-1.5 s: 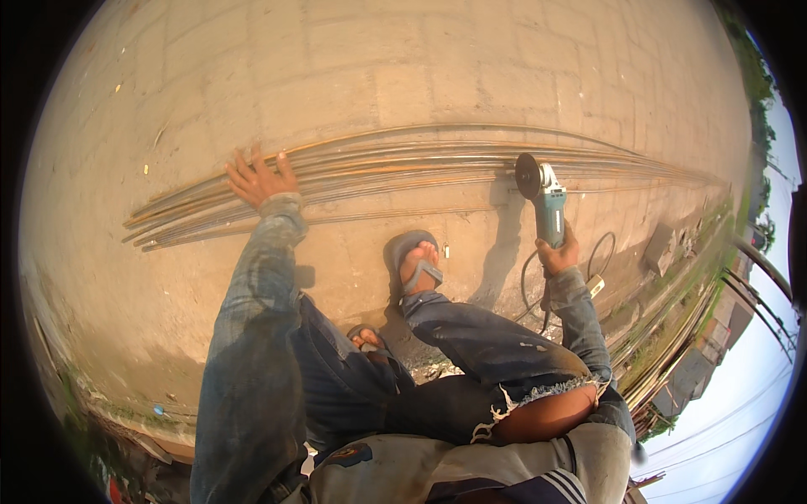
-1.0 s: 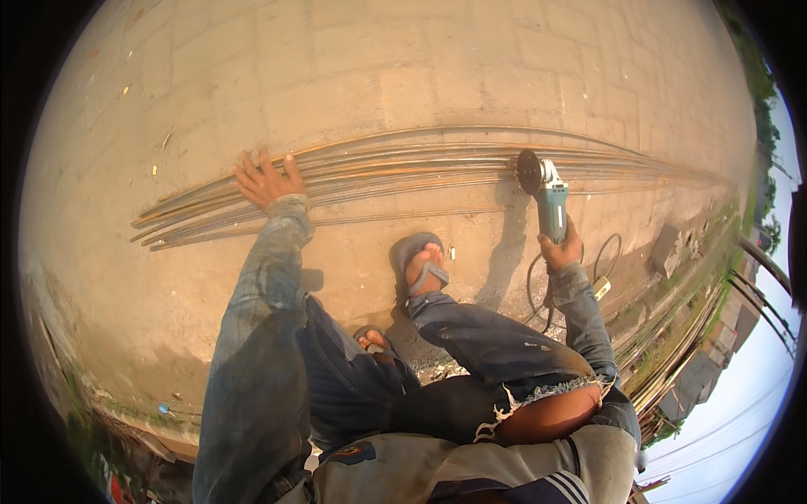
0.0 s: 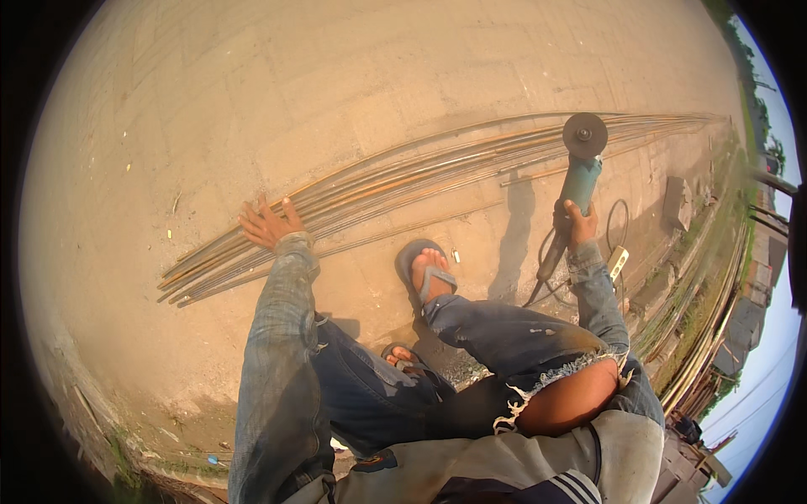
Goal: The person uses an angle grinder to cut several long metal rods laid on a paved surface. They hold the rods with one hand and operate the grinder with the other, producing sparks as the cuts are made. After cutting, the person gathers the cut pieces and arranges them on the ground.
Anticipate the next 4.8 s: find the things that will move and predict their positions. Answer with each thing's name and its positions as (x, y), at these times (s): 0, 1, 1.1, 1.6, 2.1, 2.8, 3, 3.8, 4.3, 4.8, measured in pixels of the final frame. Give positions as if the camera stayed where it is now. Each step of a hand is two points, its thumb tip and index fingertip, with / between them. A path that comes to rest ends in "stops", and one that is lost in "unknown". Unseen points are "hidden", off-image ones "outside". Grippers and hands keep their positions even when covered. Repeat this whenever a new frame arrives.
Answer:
teal angle grinder: (581, 168) (550, 295) (551, 293) (546, 289) (546, 296) (550, 288) (550, 284) (541, 287) (537, 287) (535, 293)
bundle of long metal rods: (422, 173) (489, 152) (487, 149) (515, 162) (526, 170) (546, 166) (544, 168) (554, 176) (528, 164) (534, 167)
left hand: (287, 199)/(259, 195) (319, 217)/(314, 209) (317, 217)/(312, 211) (317, 229)/(305, 222) (313, 238)/(285, 254) (313, 239)/(286, 257) (320, 243)/(293, 259) (261, 260)/(251, 242) (332, 193)/(326, 179) (328, 224)/(324, 213)
right hand: (567, 203)/(571, 197) (531, 324)/(539, 315) (532, 323)/(537, 314) (528, 321)/(535, 313) (526, 326)/(532, 318) (532, 317)/(535, 309) (532, 314)/(535, 307) (524, 316)/(529, 308) (520, 317)/(526, 310) (518, 322)/(523, 314)

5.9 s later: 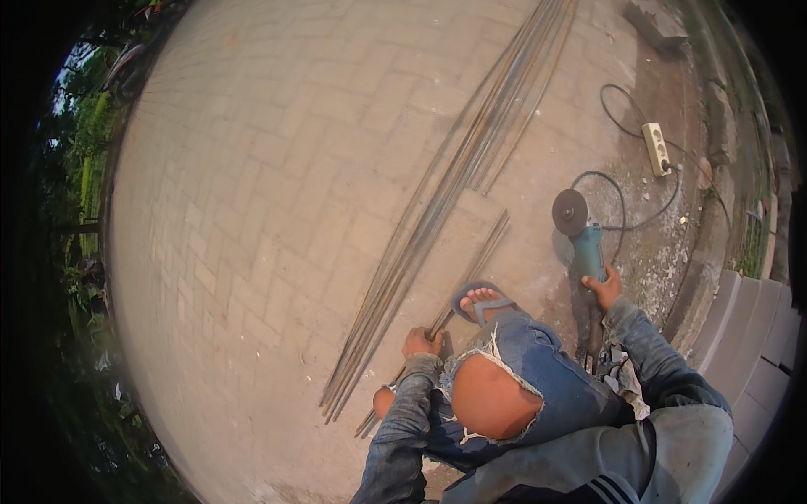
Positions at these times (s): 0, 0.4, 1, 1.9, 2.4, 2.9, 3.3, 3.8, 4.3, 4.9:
teal angle grinder: (583, 237) (575, 234) (566, 239) (583, 229) (589, 227) (592, 228) (601, 231) (603, 227) (616, 220) (637, 229)
bundle of long metal rods: (456, 179) (456, 179) (468, 175) (467, 175) (583, 171) hidden hidden hidden hidden hidden
bunch of short metal rods: (438, 328) (521, 269) stops
left hand: (440, 336)/(429, 333) (391, 313)/(377, 306) (387, 309)/(378, 316) (382, 303)/(378, 329) (354, 307)/(359, 331) (340, 314)/(338, 329) (371, 298)/(367, 309) (372, 302)/(368, 311) (376, 289)/(371, 298) (378, 286)/(373, 290)
right hand: (584, 279)/(595, 264) (577, 274)/(585, 262) (569, 280)/(577, 267) (584, 274)/(591, 254) (587, 272)/(595, 257) (585, 271)/(603, 253) (594, 271)/(608, 254) (595, 269)/(613, 252) (606, 264)/(619, 245) (624, 272)/(636, 251)

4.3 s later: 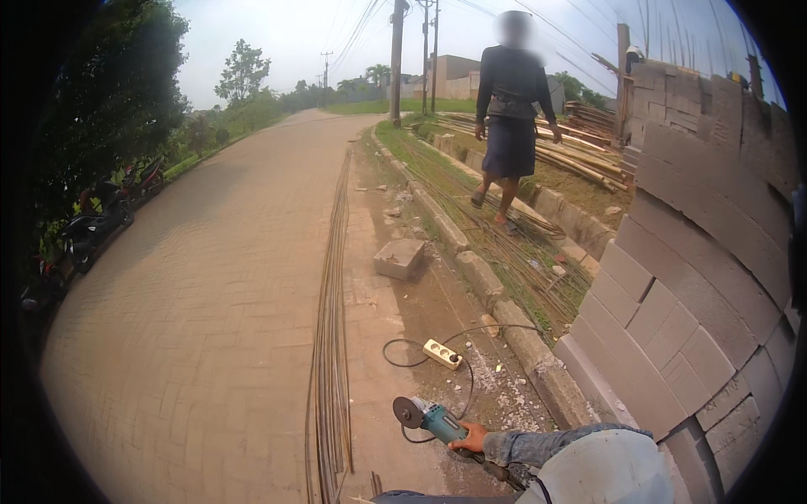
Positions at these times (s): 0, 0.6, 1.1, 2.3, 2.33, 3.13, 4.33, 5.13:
teal angle grinder: (435, 421) (451, 413) (454, 417) (371, 451) (369, 452) (351, 448) stops
bundle of long metal rods: (330, 365) (330, 365) (330, 365) (330, 468) (329, 470) (331, 487) stops
right hand: (449, 447)/(454, 429) (463, 441)/(467, 421) (466, 443)/(470, 423) (397, 458)/(384, 441) (394, 459)/(380, 441) (376, 452)/(360, 435) stops

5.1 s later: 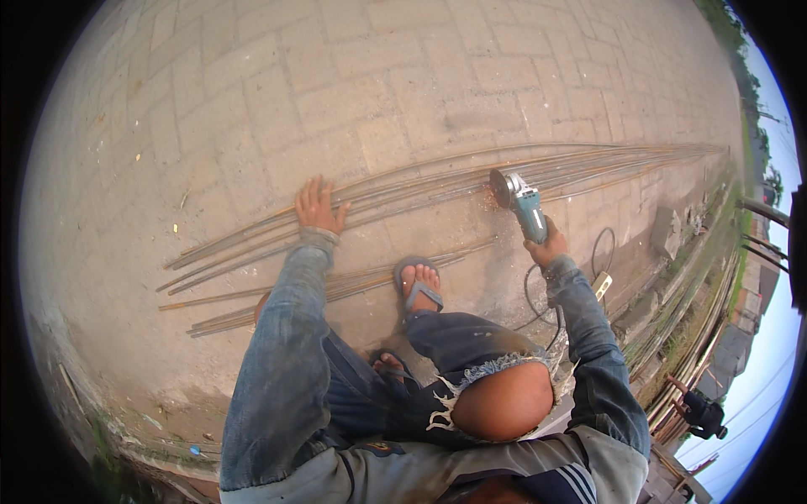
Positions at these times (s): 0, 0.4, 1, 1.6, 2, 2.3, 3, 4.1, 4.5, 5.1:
teal angle grinder: (525, 205) (525, 205) (524, 202) (524, 202) (524, 202) (524, 200) hidden (524, 188) (522, 183) (523, 197)

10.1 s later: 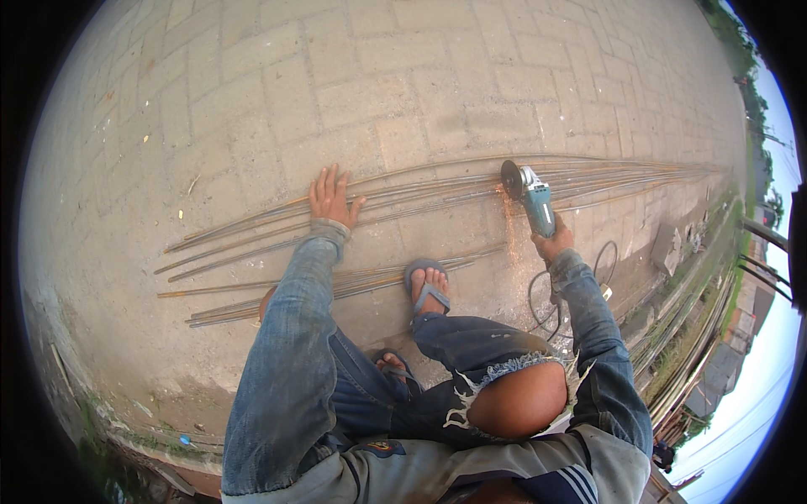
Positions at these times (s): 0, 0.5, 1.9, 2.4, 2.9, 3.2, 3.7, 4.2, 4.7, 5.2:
teal angle grinder: (533, 198) (534, 199) (532, 191) (533, 195) (532, 202) (533, 194) (532, 181) (536, 179) stops
right hand: (535, 236)/(551, 211) (534, 237)/(551, 212) (533, 227)/(548, 204) (532, 233)/(550, 209) (535, 239)/(548, 216) (535, 231)/(550, 209) (535, 219)/(551, 198) (535, 216)/(553, 197) stops

